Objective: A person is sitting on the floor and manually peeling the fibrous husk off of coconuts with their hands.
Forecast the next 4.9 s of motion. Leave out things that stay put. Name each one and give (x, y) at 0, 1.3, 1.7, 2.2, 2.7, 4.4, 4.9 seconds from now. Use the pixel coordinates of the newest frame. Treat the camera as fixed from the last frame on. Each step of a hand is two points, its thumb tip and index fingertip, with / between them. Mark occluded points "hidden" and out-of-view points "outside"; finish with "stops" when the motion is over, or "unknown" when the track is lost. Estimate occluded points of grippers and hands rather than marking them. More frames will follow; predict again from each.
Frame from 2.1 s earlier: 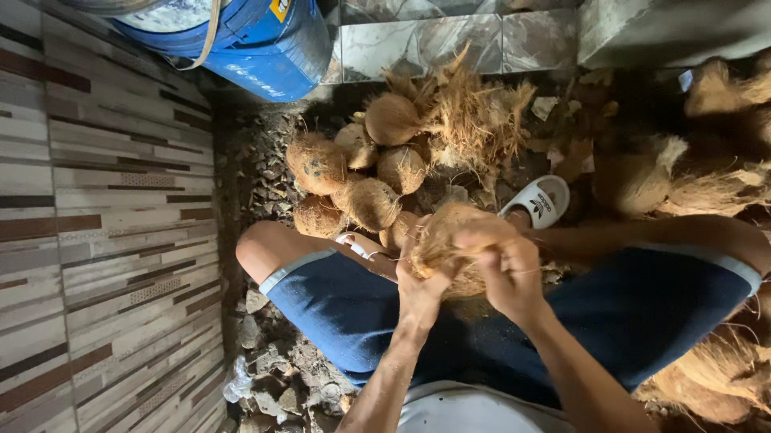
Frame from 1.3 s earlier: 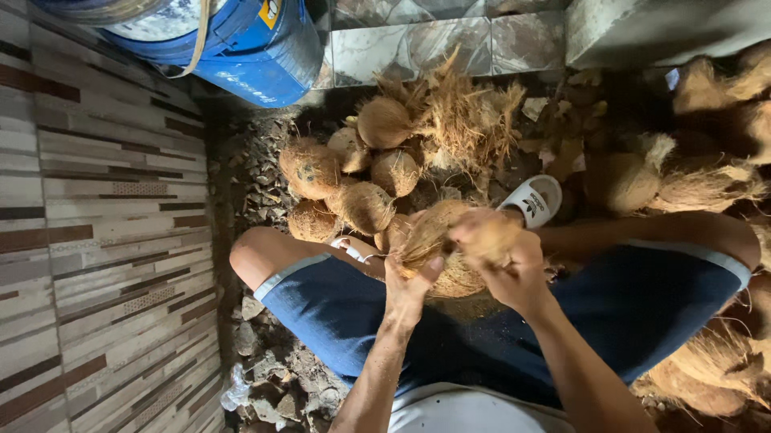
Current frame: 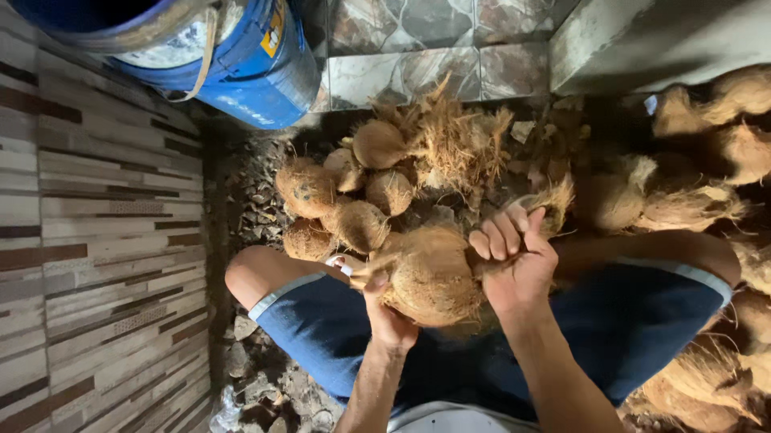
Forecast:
partly husked brown coconut: (428, 277) (411, 268) (404, 264) (430, 281) (421, 276) hidden (405, 280)
strip of coconut husk: (538, 214) (540, 179) (530, 177) (534, 200) (517, 165) (443, 121) (442, 131)
left hand: (380, 272)/(400, 252) (366, 279)/(394, 244) (361, 277)/(381, 241) (385, 281)/(416, 255) (392, 297)/(387, 257) unknown
right hand: (544, 214)/(526, 238) (509, 209)/(490, 233) (480, 231)/(468, 226) (513, 240)/(520, 247) (506, 203)/(508, 195) (408, 168)/(441, 127) (420, 180)/(447, 132)

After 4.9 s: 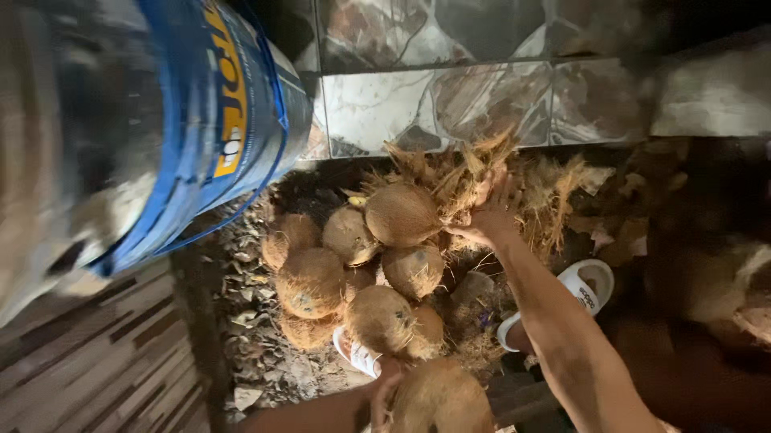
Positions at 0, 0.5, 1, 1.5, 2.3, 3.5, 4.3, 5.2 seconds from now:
partly husked brown coconut: (438, 404) outside outside outside outside outside outside outside
left hand: (410, 414)/(408, 406) outside/(417, 413) outside outside outside outside outside outside
right hand: (450, 239)/(489, 177) (578, 419)/(490, 350) outside outside outside outside outside outside

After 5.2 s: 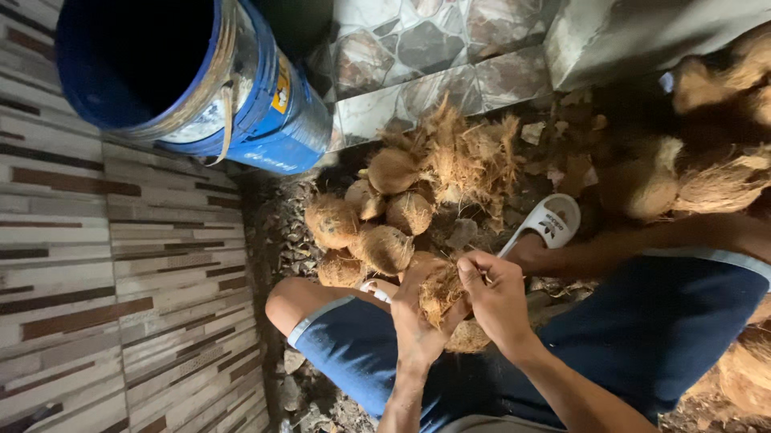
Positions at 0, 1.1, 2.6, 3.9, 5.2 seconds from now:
partly husked brown coconut: (453, 307) (446, 303) (446, 305) (435, 301) (421, 300)
strip of coconut husk: (455, 277) (463, 270) (525, 247) (521, 223) (554, 217)
left hand: (462, 299)/(444, 267) (450, 297)/(438, 259) (438, 299)/(429, 265) (404, 303)/(409, 271) (378, 283)/(397, 264)
right hand: (461, 264)/(468, 292) (483, 267)/(465, 261) (552, 224)/(529, 255) (477, 256)/(457, 239) (519, 224)/(511, 266)

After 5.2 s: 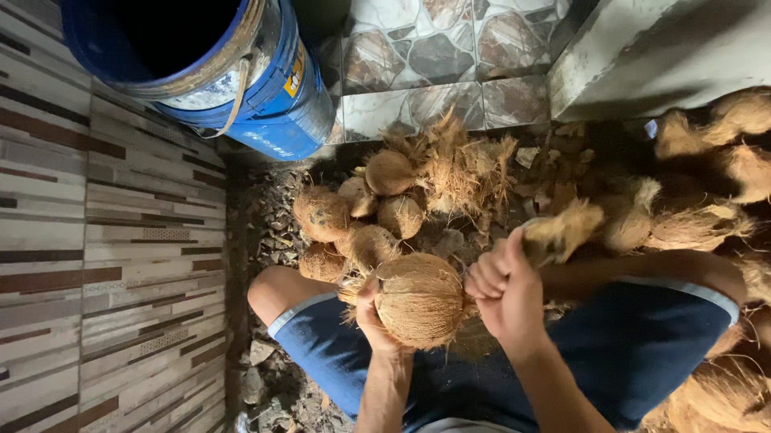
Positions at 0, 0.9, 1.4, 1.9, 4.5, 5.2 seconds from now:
partly husked brown coconut: (416, 301) (409, 298) (415, 302) (352, 274) (401, 251) (447, 279)
strip of coconut husk: (554, 236) (563, 295) (560, 289) (495, 247) hidden hidden
left hand: (375, 279)/(395, 262) (369, 287)/(394, 269) (376, 285)/(400, 273) (308, 276)/(333, 253) (390, 247)/(370, 225) (421, 303)/(392, 263)
right hand: (519, 239)/(508, 278) (492, 310)/(479, 292) (508, 278)/(500, 313) (495, 295)/(498, 301) (438, 196)/(439, 189) (472, 312)/(472, 252)

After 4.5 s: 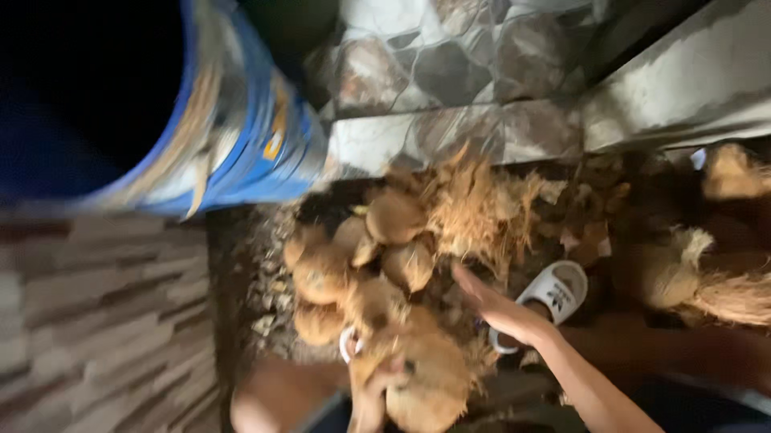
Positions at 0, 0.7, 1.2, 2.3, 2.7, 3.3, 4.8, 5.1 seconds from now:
partly husked brown coconut: (422, 379) outside outside outside outside outside outside outside
left hand: (408, 376)/(382, 336) outside/(410, 388) outside/(455, 406) outside/(460, 408) outside/(452, 399) outside/(440, 390) outside/(456, 413) outside/(465, 421)
right hand: (463, 293)/(459, 264) outside/(512, 389) outside outside outside outside outside outside

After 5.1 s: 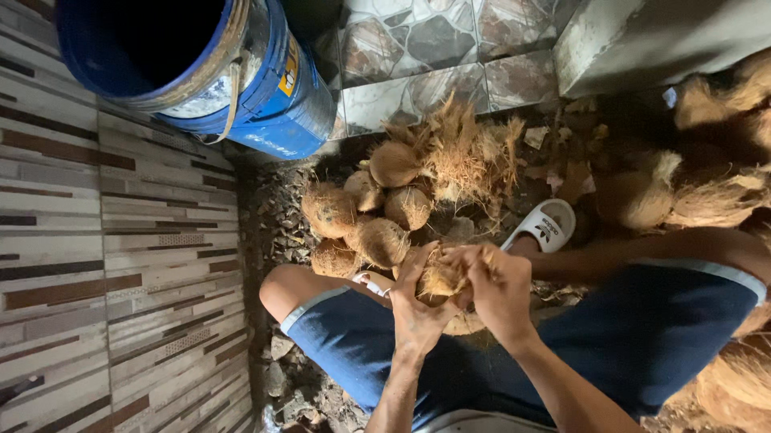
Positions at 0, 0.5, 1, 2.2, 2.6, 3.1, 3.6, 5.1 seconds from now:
strip of coconut husk: (467, 265) (486, 271) (489, 267) (511, 280) (491, 280) (514, 258) (504, 262) (558, 236)
left hand: (469, 294)/(434, 248) (479, 299)/(442, 243) (473, 306)/(438, 247) (455, 317)/(440, 255) (450, 311)/(438, 257) (449, 315)/(437, 254) (444, 309)/(438, 251) (401, 294)/(423, 266)
right hand: (468, 260)/(453, 267) (505, 240)/(490, 269) (501, 256)/(487, 283) (551, 248)/(540, 283) (480, 311)/(458, 255) (495, 266)/(483, 276) (490, 276)/(469, 260) (539, 248)/(520, 249)

